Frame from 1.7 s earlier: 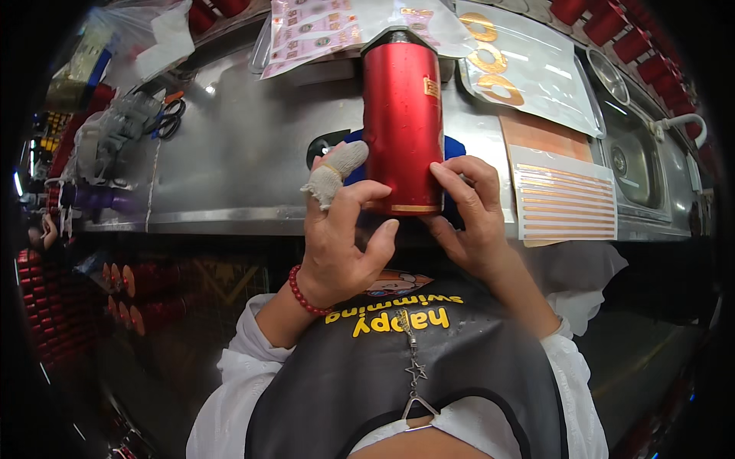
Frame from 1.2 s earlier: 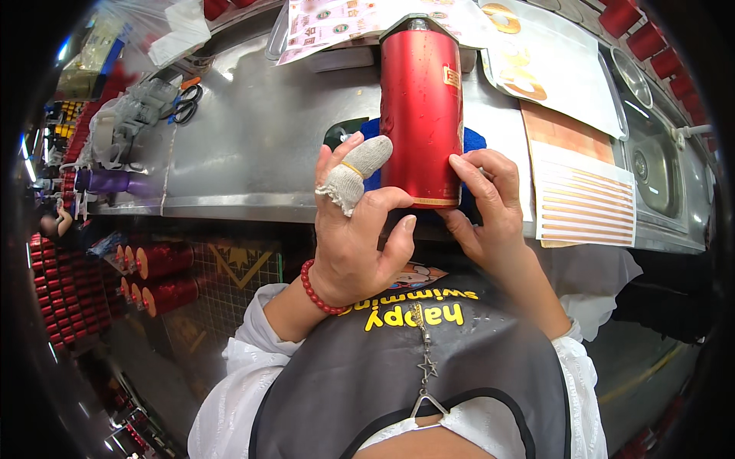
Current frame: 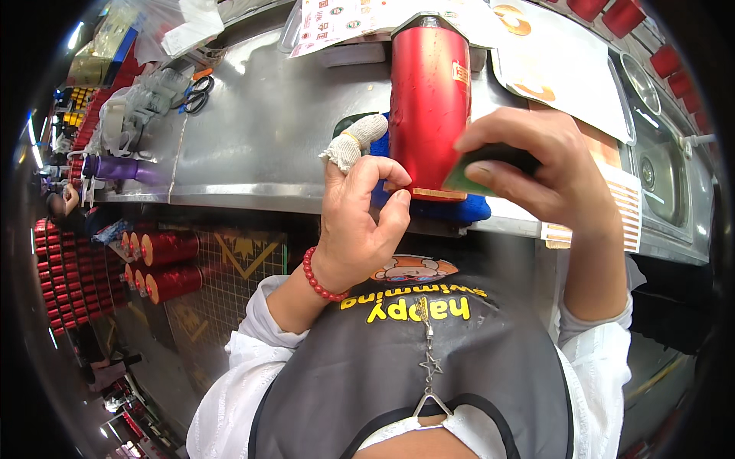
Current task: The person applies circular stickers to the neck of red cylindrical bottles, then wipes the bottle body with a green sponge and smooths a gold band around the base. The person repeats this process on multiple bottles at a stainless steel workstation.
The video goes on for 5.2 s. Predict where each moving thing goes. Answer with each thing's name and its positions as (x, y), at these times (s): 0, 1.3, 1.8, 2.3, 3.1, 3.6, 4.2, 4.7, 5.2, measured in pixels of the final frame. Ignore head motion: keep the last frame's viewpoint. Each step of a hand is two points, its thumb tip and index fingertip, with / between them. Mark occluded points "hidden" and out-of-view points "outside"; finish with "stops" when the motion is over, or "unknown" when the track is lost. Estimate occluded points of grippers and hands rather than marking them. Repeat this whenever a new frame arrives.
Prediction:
green scraper sponge: (488, 168) (409, 151) (497, 160) (511, 188) hidden hidden hidden hidden hidden
left hand: (398, 191)/(398, 177) (407, 207)/(399, 185) (407, 208)/(408, 186) (408, 195)/(395, 190) (400, 187)/(392, 186) (379, 174)/(378, 170) (414, 185)/(391, 144) (414, 186)/(396, 132) (390, 198)/(379, 153)
right hand: (473, 169)/(474, 145) (414, 162)/(401, 159) (485, 163)/(483, 136) (504, 176)/(506, 151) (472, 221)/(451, 193) (458, 216)/(427, 197) (480, 204)/(450, 171) (469, 211)/(440, 187) (473, 204)/(447, 175)

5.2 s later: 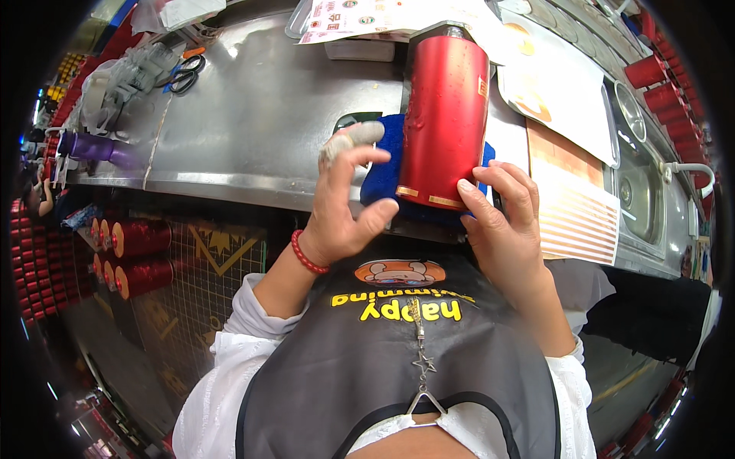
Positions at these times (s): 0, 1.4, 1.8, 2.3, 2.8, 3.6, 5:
left hand: (397, 203)/(389, 156) (422, 207)/(414, 183) (455, 217)/(445, 194) (437, 195)/(416, 131) (434, 193)/(400, 111) (426, 185)/(392, 110) (443, 197)/(406, 110)
right hand: (472, 214)/(457, 185) (460, 210)/(476, 167) (462, 211)/(477, 168) (459, 210)/(477, 166) (459, 212)/(472, 167) stops

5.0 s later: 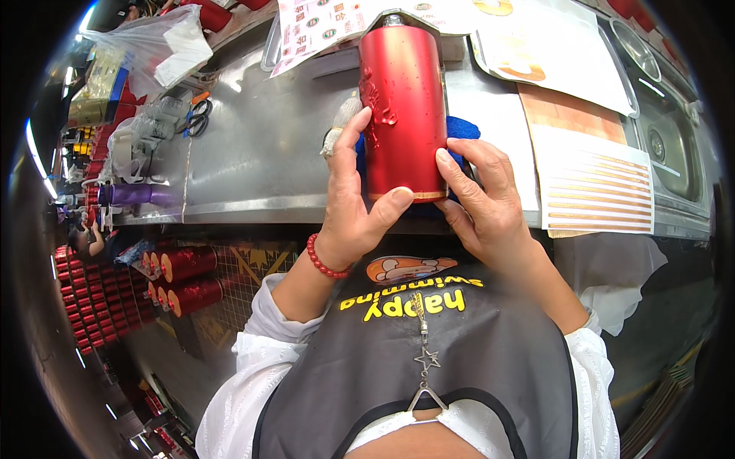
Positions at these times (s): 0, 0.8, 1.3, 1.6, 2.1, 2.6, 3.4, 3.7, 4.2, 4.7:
red bottle with gold labels: (403, 111) (403, 110) (403, 111) (405, 109) (402, 110) (410, 101) (407, 105) (408, 107) (405, 112) (429, 113)
green scraper sponge: hidden hidden (495, 171) (495, 175) (443, 196) (459, 195) (465, 199) (470, 199) (505, 183) (452, 188)
left hand: (411, 190)/(364, 113) (416, 191)/(367, 109) (404, 213)/(418, 207) (422, 224)/(437, 214) (420, 202)/(377, 130) (428, 195)/(411, 130) (421, 193)/(389, 131) (431, 195)/(395, 124) (415, 206)/(369, 133) (409, 17)/(428, 33)
right hand: (447, 198)/(438, 155) (448, 197)/(437, 153) (484, 181)/(493, 130) (493, 163)/(493, 141) (440, 173)/(445, 155) (452, 176)/(458, 159) (459, 182)/(466, 164) (464, 181)/(470, 164) (509, 166)/(503, 142) (448, 192)/(447, 118)

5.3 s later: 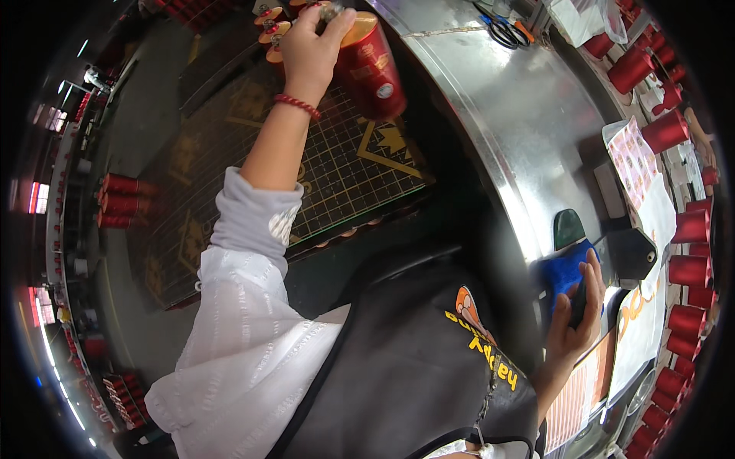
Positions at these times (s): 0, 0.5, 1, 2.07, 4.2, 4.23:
red bottle with gold labels: (367, 65) (357, 55) (356, 62) stops
plain red bottle: hidden hidden (683, 205) (646, 205) (599, 213) (604, 214)
left hand: (349, 15)/(345, 16) (350, 42)/(331, 45) (503, 155)/(511, 140) (619, 262)/(646, 160) (581, 243)/(598, 171) (590, 242)/(602, 170)
right hand: (564, 291)/(588, 264) (637, 311)/(637, 298) (695, 150)/(699, 135) (679, 213)/(690, 220) (612, 409)/(610, 414) (614, 405)/(612, 409)

